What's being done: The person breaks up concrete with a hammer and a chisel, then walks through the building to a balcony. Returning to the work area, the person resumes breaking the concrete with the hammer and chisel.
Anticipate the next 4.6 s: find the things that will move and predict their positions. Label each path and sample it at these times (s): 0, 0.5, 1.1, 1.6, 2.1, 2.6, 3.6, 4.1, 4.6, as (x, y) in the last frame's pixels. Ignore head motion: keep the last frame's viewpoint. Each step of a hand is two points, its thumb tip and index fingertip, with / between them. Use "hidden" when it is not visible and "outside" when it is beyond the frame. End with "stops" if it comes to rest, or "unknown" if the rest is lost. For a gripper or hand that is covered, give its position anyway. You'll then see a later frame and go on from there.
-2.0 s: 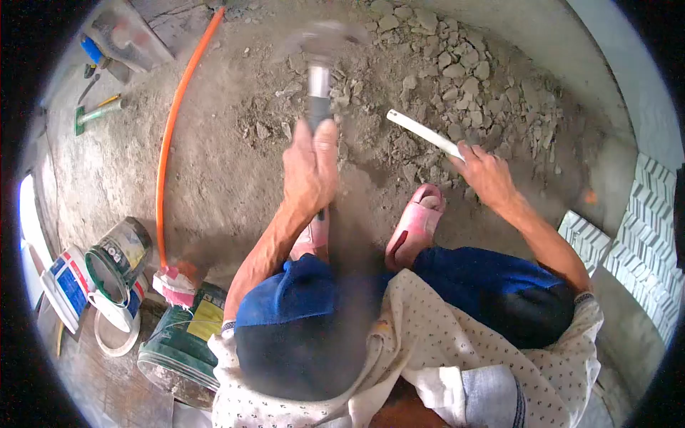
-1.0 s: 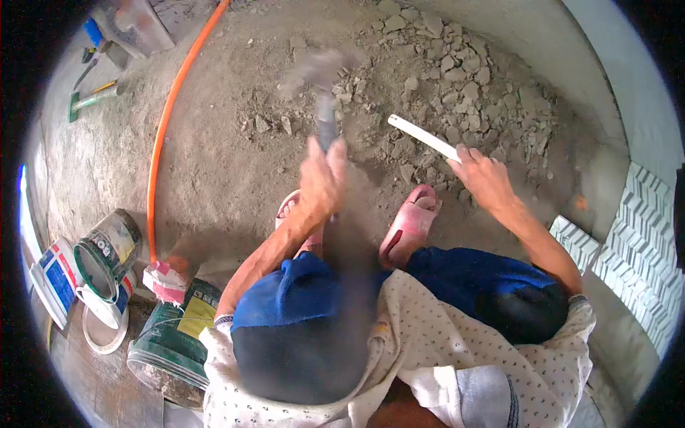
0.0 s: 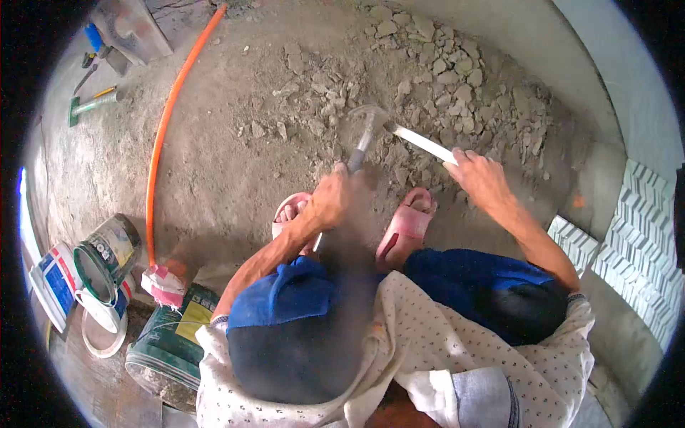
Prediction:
claw hammer with gray grip: (355, 160) (317, 133) (348, 109) (372, 122) (387, 145) (347, 83) (340, 69) (343, 69) (350, 97)
white stick-like chisel: (430, 147) (426, 99) (439, 138) (470, 114) (460, 116) (444, 137) (441, 129) (446, 142) (462, 141)
left hand: (354, 177)/(342, 175) (327, 143)/(319, 159) (363, 113)/(348, 127) (379, 141)/(364, 135) (398, 159)/(380, 154) (370, 99)/(354, 113) (357, 83)/(345, 102) (370, 83)/(359, 98) (362, 107)/(353, 128)
right hand: (450, 167)/(459, 152) (451, 125)/(454, 108) (461, 159)/(469, 143) (481, 140)/(488, 143) (476, 146)/(477, 150) (463, 160)/(471, 154) (459, 144)/(474, 149) (467, 164)/(477, 163) (479, 165)/(487, 168)

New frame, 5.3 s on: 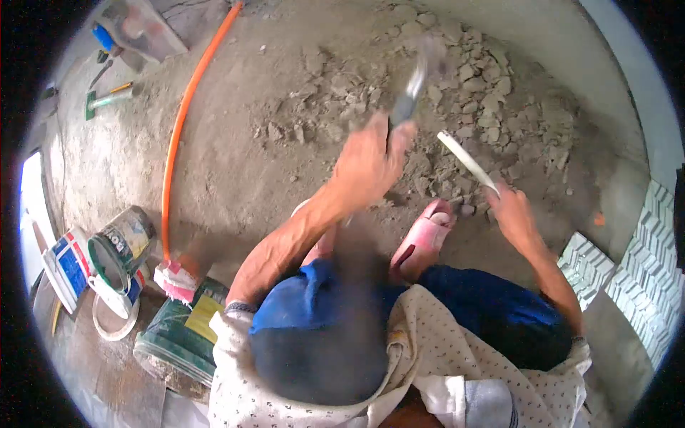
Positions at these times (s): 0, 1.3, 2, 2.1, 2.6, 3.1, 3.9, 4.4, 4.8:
claw hammer with gray grip: (402, 109) (264, 115) (136, 73) stops
white stick-like chisel: (472, 166) (296, 92) (153, 85) stops
left hand: (408, 134)/(386, 133) (259, 101)/(255, 112) (159, 193)/(158, 182) (209, 276)/(205, 268) unknown
right hand: (488, 191)/(497, 189) (325, 153)/(302, 124) (584, 248)/(583, 232) (600, 344)/(614, 298) unknown

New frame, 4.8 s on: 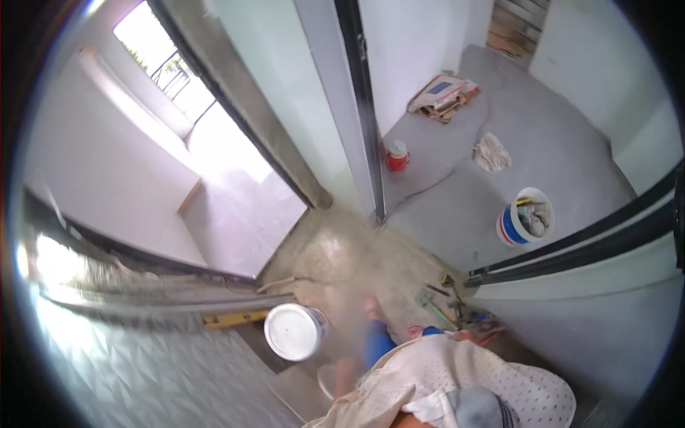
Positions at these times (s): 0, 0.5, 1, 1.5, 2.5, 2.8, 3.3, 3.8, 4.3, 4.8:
left hand: (352, 354)/(353, 358) (315, 290)/(313, 286) (359, 304)/(357, 301) (350, 304)/(347, 302) (328, 313)/(330, 308) (321, 318)/(321, 314) (326, 307)/(328, 308) (327, 295)/(326, 294) (334, 285)/(330, 280) (301, 320)/(296, 322)
right hand: (452, 330)/(454, 331) (434, 317)/(438, 320) (432, 294)/(437, 298) (431, 295)/(436, 299) (333, 230)/(336, 225) (168, 192)/(175, 174) (285, 168)/(276, 159) unknown

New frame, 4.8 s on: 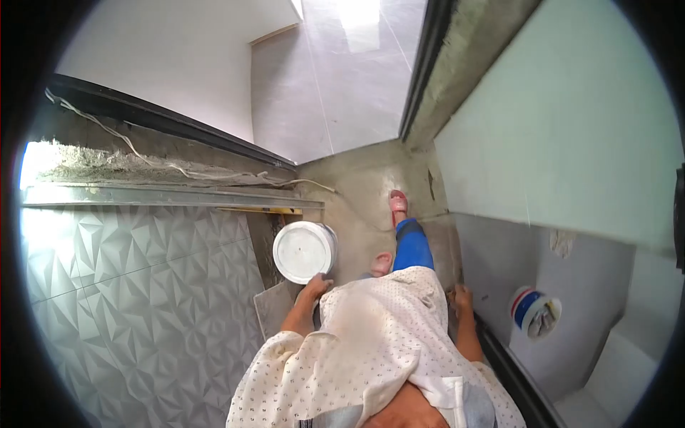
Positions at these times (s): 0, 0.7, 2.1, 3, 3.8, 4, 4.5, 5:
left hand: (332, 282)/(323, 274) (342, 130)/(342, 137) outside outside outside outside outside outside
right hand: (456, 284)/(454, 285) (398, 115)/(397, 120) unknown

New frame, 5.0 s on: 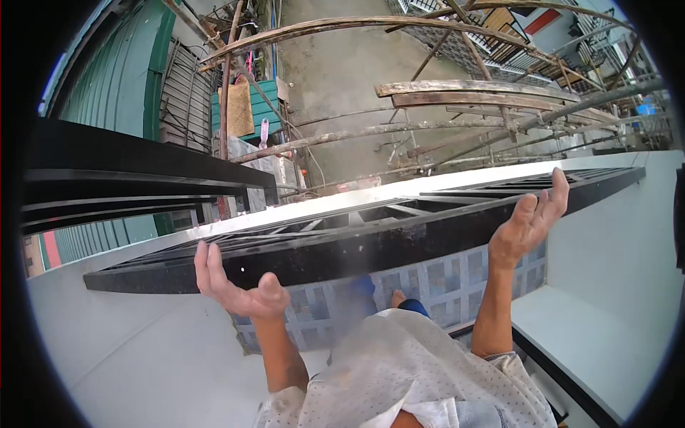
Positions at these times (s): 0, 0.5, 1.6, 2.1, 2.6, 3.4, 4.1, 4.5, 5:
left hand: (267, 272)/(209, 250) (227, 226)/(208, 216) unknown
right hand: (535, 195)/(558, 174) (523, 158)/(523, 152) unknown

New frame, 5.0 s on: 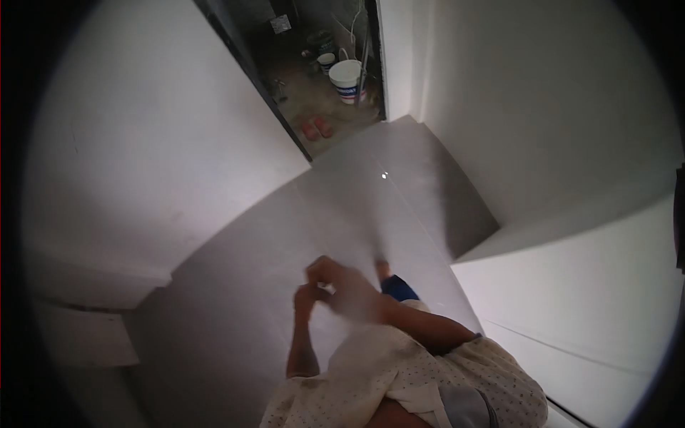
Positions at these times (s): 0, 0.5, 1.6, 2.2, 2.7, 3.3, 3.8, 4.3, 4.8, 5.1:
left hand: (319, 297)/(319, 296) (294, 235)/(297, 239) (267, 83)/(262, 87) (266, 80)/(256, 86) (266, 85)/(260, 93) (270, 93)/(270, 100) (280, 86)/(281, 91) (282, 65)/(281, 69) (277, 52)/(274, 58) (270, 44)/(270, 51)
right hand: (309, 298)/(317, 287) (396, 179)/(402, 184) (349, 63)/(350, 66) (323, 67)/(326, 70) (314, 79)/(317, 79) (283, 86)/(284, 89) (286, 57)/(289, 59) (302, 47)/(305, 50) (300, 46)/(304, 49) (288, 40)/(290, 43)

